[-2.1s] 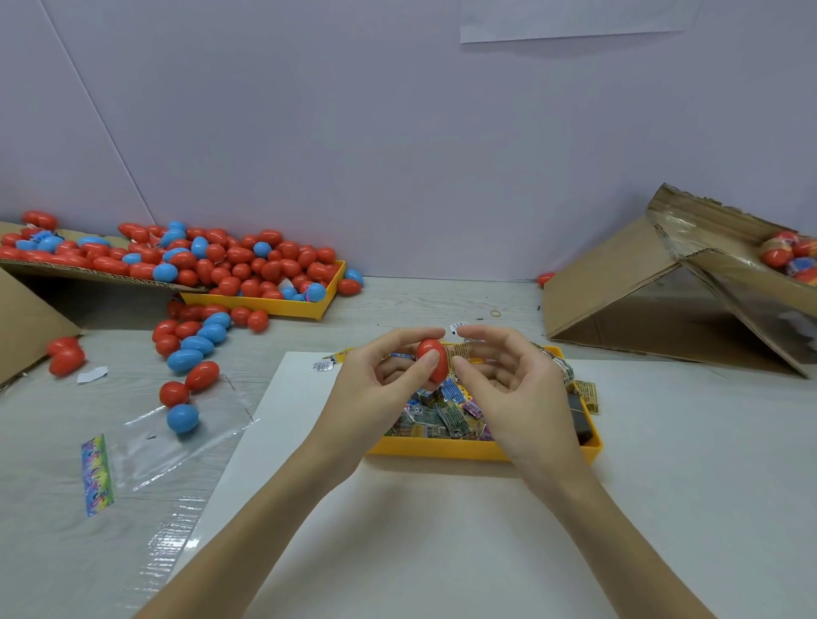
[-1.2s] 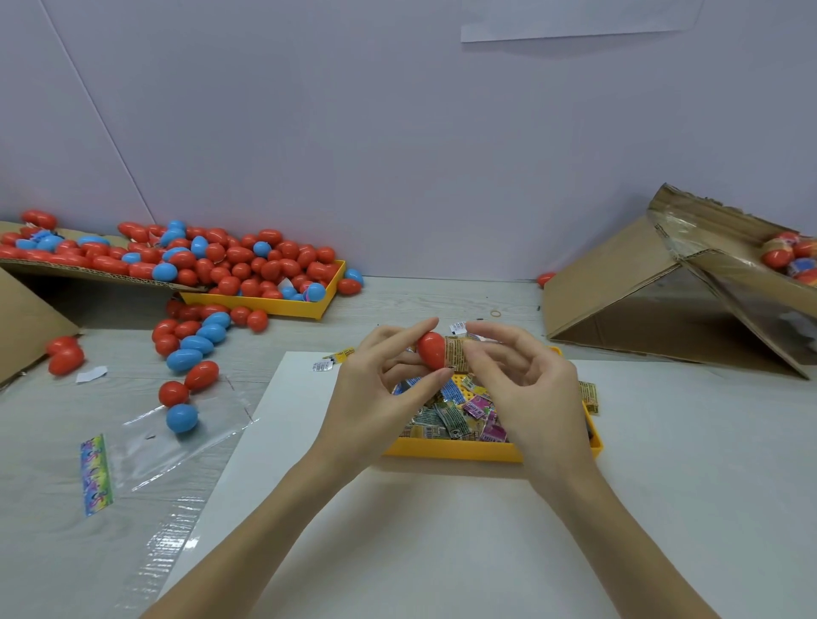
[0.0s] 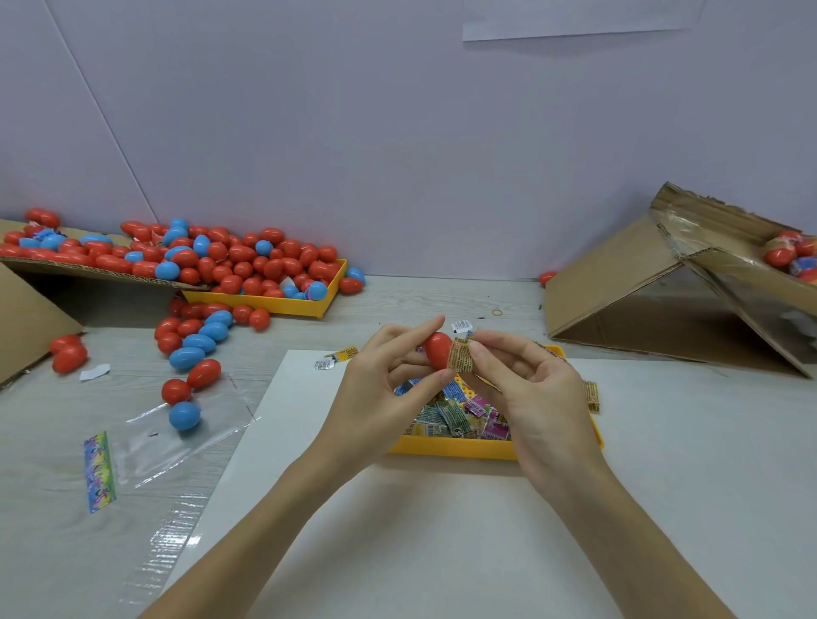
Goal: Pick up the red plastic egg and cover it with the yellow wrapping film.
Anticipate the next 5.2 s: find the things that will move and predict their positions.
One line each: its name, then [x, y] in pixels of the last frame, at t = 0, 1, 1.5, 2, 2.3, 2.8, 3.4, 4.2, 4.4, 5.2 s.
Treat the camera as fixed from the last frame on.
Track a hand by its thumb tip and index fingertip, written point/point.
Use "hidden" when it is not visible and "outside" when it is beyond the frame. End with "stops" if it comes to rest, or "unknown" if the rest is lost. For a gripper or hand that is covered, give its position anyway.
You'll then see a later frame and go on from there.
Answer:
yellow printed wrapping film: [461, 356] [454, 360] [465, 366] [468, 375] [464, 369] [467, 368] [450, 351] [468, 358] [466, 358] [461, 358]
left hand: [448, 373]/[441, 310] [432, 362]/[435, 306] [442, 370]/[457, 320] [444, 373]/[461, 330] [439, 369]/[455, 319] [444, 370]/[457, 316] [432, 353]/[436, 314] [432, 353]/[450, 322] [430, 354]/[449, 323] [425, 350]/[448, 321]
right hand: [476, 347]/[477, 335] [467, 351]/[461, 342] [476, 346]/[466, 344] [473, 346]/[458, 342] [475, 344]/[460, 340] [476, 341]/[456, 344] [466, 346]/[446, 346] [476, 341]/[463, 346] [477, 342]/[461, 351] [471, 343]/[453, 358]

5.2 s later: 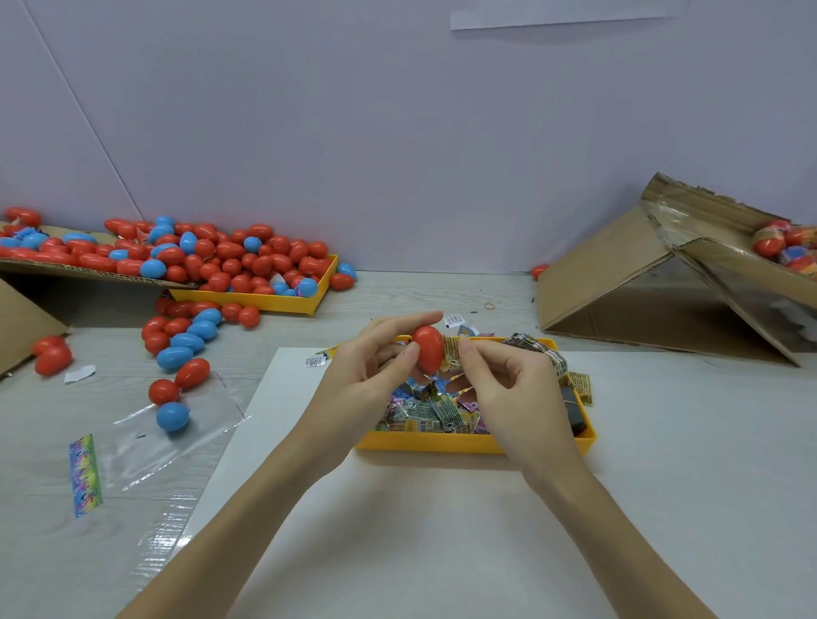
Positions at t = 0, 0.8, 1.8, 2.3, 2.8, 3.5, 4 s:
left hand: [415, 345]/[439, 316] [416, 343]/[435, 313] [439, 361]/[436, 307] [434, 366]/[429, 308] [435, 365]/[435, 309] [422, 354]/[430, 314] [434, 358]/[426, 313]
right hand: [462, 337]/[444, 353] [452, 345]/[428, 348] [456, 341]/[434, 341] [453, 341]/[432, 342] [454, 341]/[437, 336] [450, 345]/[428, 344] [442, 339]/[438, 322]

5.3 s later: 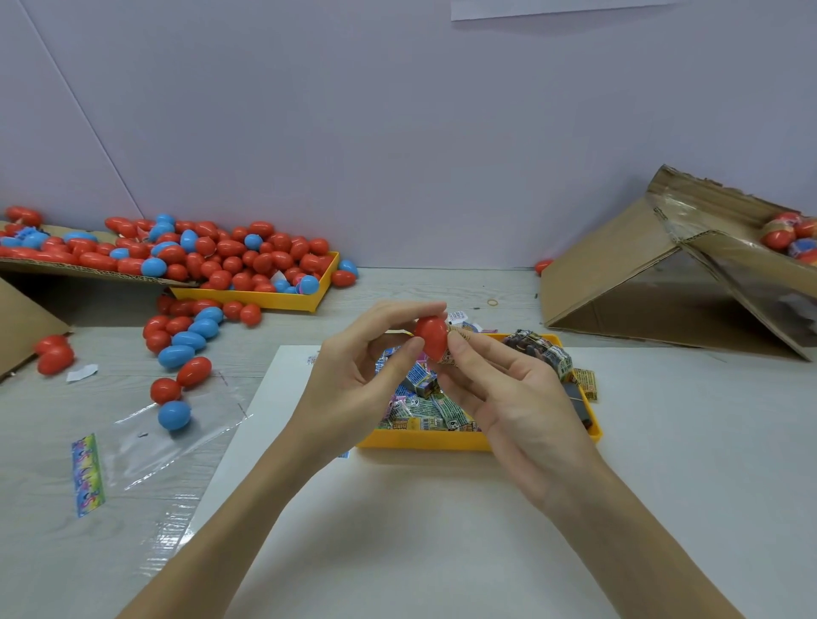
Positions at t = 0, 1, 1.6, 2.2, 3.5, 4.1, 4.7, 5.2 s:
yellow printed wrapping film: [448, 345] [451, 357] [442, 346] [455, 329] [451, 334] [446, 351] [459, 327] [453, 326]
left hand: [418, 344]/[436, 309] [432, 350]/[432, 299] [428, 341]/[432, 311] [421, 336]/[427, 303] [431, 344]/[437, 311] [428, 345]/[437, 314] [440, 357]/[436, 310] [427, 346]/[417, 310]
right hand: [456, 337]/[436, 328] [448, 338]/[412, 346] [454, 337]/[436, 325] [464, 338]/[457, 306] [461, 343]/[446, 330] [457, 341]/[438, 328] [462, 338]/[450, 321] [458, 334]/[447, 318]

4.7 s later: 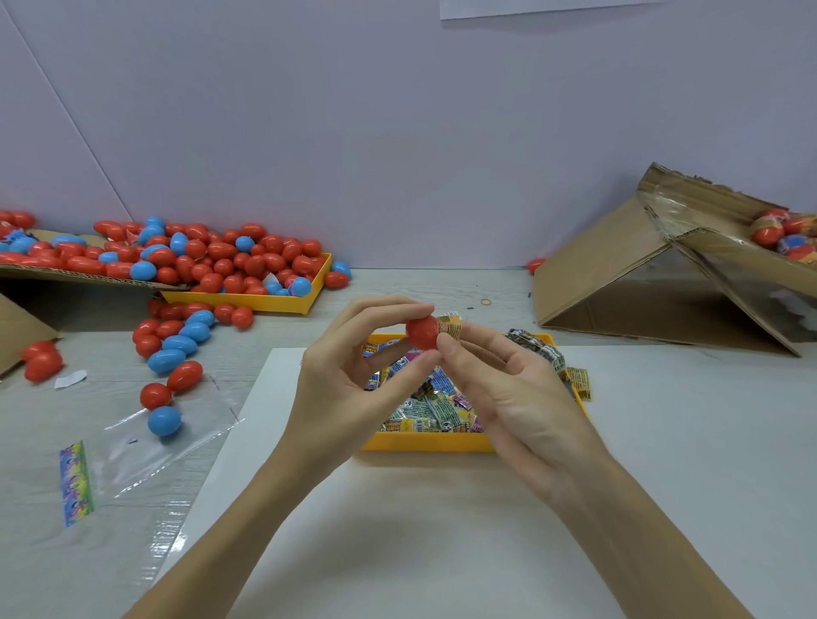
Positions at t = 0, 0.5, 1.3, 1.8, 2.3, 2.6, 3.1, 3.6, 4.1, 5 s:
red plastic egg: [423, 332] [417, 336] [415, 352] [417, 331] [424, 329] [424, 332] [424, 334] [426, 335] [425, 336] [429, 342]
yellow printed wrapping film: [449, 328] [444, 327] [434, 335] [452, 336] [451, 340] [451, 342] [452, 345] [448, 346] [447, 341] [445, 352]
left hand: [431, 359]/[427, 311] [418, 347]/[407, 311] [415, 346]/[410, 336] [431, 344]/[407, 306] [423, 340]/[422, 299] [420, 341]/[426, 296] [423, 344]/[431, 303] [431, 350]/[432, 307] [434, 362]/[424, 300] [428, 359]/[429, 306]
right hand: [452, 338]/[441, 322] [448, 335]/[438, 319] [449, 336]/[439, 328] [463, 326]/[441, 341] [465, 329]/[445, 350] [465, 330]/[448, 351] [472, 332]/[454, 359] [463, 332]/[445, 356] [454, 331]/[432, 349] [442, 335]/[413, 348]

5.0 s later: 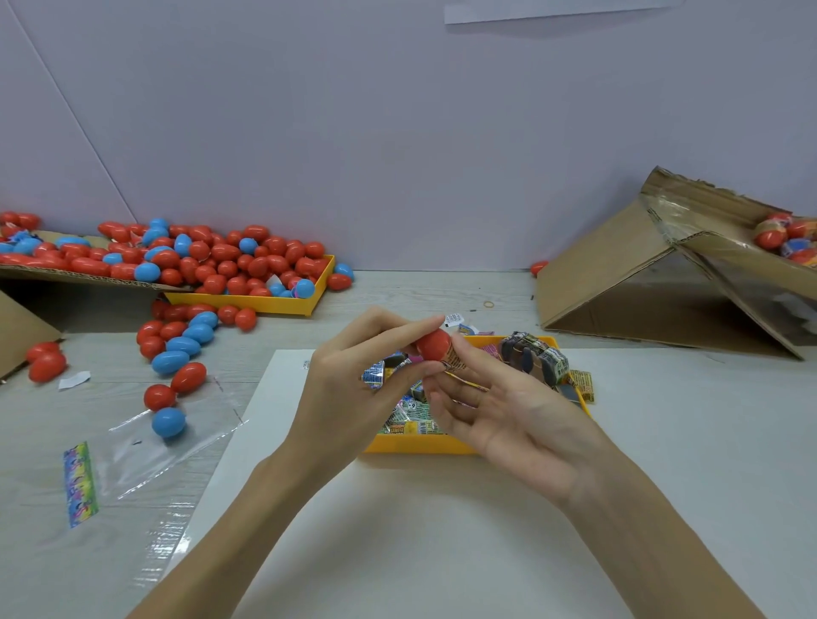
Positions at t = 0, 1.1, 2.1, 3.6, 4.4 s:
red plastic egg: [434, 345] [426, 349] [426, 334] [400, 364] [401, 370]
yellow printed wrapping film: [451, 355] [441, 339] [459, 343] [440, 361] [445, 350]
left hand: [433, 361]/[434, 308] [434, 364]/[427, 326] [428, 345]/[415, 312] [435, 362]/[438, 363] [446, 375]/[427, 379]
right hand: [447, 337]/[418, 350] [451, 350]/[434, 338] [469, 339]/[449, 339] [444, 361]/[430, 364] [464, 336]/[444, 332]

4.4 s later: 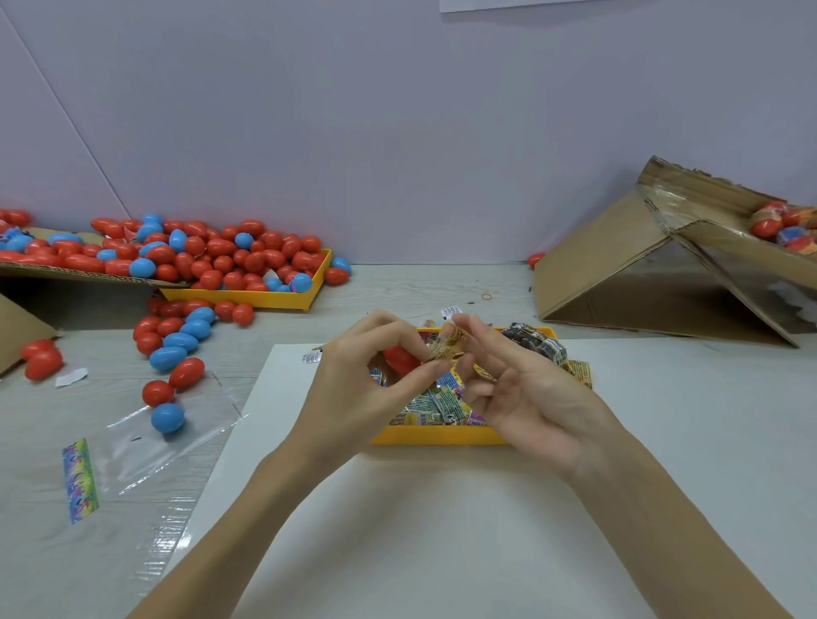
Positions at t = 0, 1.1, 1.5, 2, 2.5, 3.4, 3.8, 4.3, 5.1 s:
red plastic egg: [401, 361] [393, 348] [390, 345] [407, 361] [429, 343] [431, 348] [433, 349] [433, 339] [427, 341]
yellow printed wrapping film: [444, 341] [436, 338] [437, 327] [452, 335] [485, 337] [461, 348] [461, 350] [455, 334] [452, 336]
left hand: [445, 365]/[427, 370] [438, 352]/[429, 338] [426, 346]/[423, 343] [446, 360]/[442, 356] [435, 346]/[428, 318] [424, 332]/[440, 315] [427, 337]/[441, 318] [449, 350]/[446, 313] [444, 355]/[439, 313]
right hand: [463, 326]/[443, 323] [455, 341]/[432, 322] [457, 333]/[439, 316] [464, 328]/[446, 324] [486, 312]/[482, 315] [473, 320]/[450, 330] [472, 322]/[449, 335] [458, 332]/[443, 333] [456, 333]/[447, 333]

